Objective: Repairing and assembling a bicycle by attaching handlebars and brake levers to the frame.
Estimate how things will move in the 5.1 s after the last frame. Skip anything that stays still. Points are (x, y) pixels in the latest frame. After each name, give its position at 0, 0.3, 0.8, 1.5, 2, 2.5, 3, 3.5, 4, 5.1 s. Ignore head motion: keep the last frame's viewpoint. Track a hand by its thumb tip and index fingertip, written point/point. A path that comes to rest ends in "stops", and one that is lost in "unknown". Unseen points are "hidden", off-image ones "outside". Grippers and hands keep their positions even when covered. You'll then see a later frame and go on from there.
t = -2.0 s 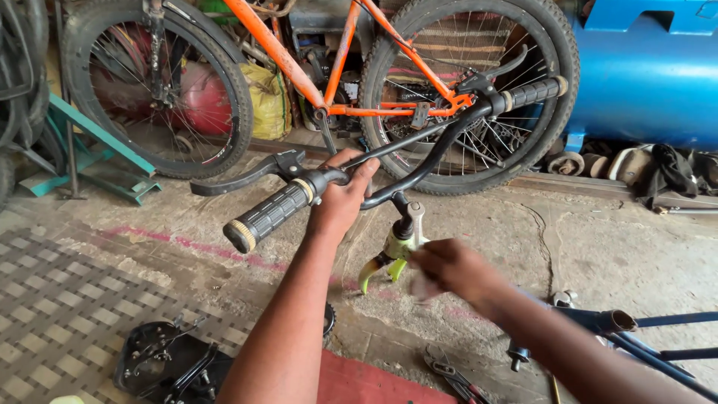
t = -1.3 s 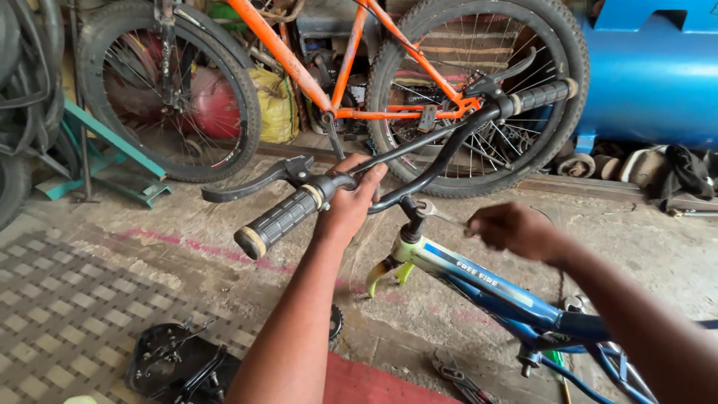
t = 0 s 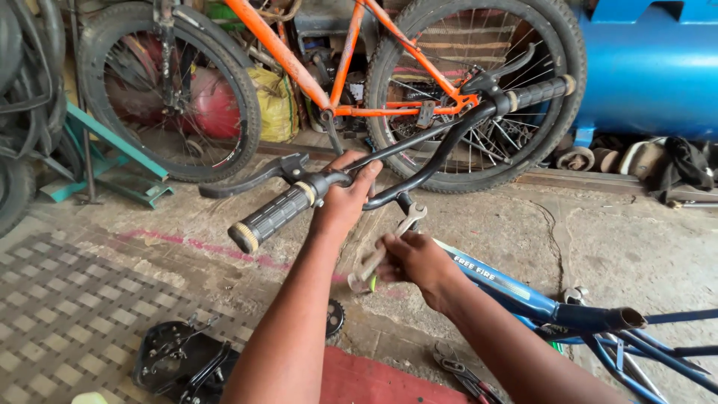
silver combination wrench: (387, 248) (465, 227) (461, 218) (384, 245) (468, 219) (464, 212) (415, 242) (473, 225) (476, 219) (396, 243)
right hand: (392, 237)/(383, 250) (453, 228)/(454, 237) (462, 213)/(468, 220) (393, 234)/(382, 248) (469, 222)/(470, 228) (460, 207)/(463, 214) (415, 233)/(405, 245) (459, 224)/(457, 231) (461, 212)/(465, 226) (387, 253)/(380, 255)

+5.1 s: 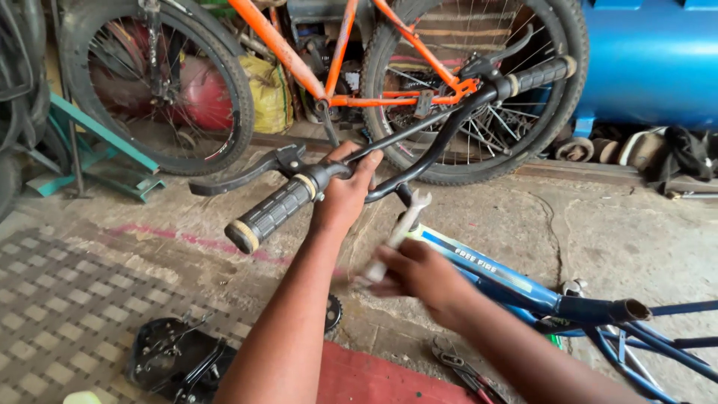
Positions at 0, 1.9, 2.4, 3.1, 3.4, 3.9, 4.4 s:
silver combination wrench: (397, 236) hidden outside stops
black handlebar with brake levers: (403, 178) (448, 168) (498, 128) (547, 131) (541, 138) (522, 149) (461, 140)
blue and green bicycle frame: (530, 299) (574, 317) (553, 305) (572, 282) (565, 280) (561, 289) (668, 306)
left hand: (379, 154)/(369, 172) (442, 138)/(421, 146) (464, 159)/(463, 135) (454, 260)/(450, 240) (460, 257)/(445, 222) (457, 266)/(432, 228) (533, 267)/(489, 207)

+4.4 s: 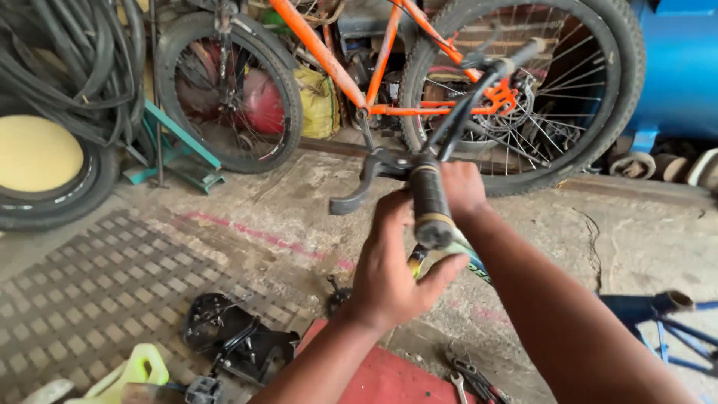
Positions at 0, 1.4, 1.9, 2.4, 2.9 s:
black handlebar with brake levers: (447, 146) (404, 171) (341, 157) (340, 161) (358, 162)
blue and green bicycle frame: (623, 311) (544, 285) (475, 263) (474, 258) (473, 256)
left hand: (449, 249)/(416, 197) (441, 184)/(424, 188) (367, 164)/(361, 166) (381, 170)/(368, 173) (336, 184)/(317, 151)
right hand: (418, 194)/(431, 186) (614, 277)/(624, 276) (524, 252)/(534, 250) (521, 241)/(529, 239) (518, 239)/(528, 233)

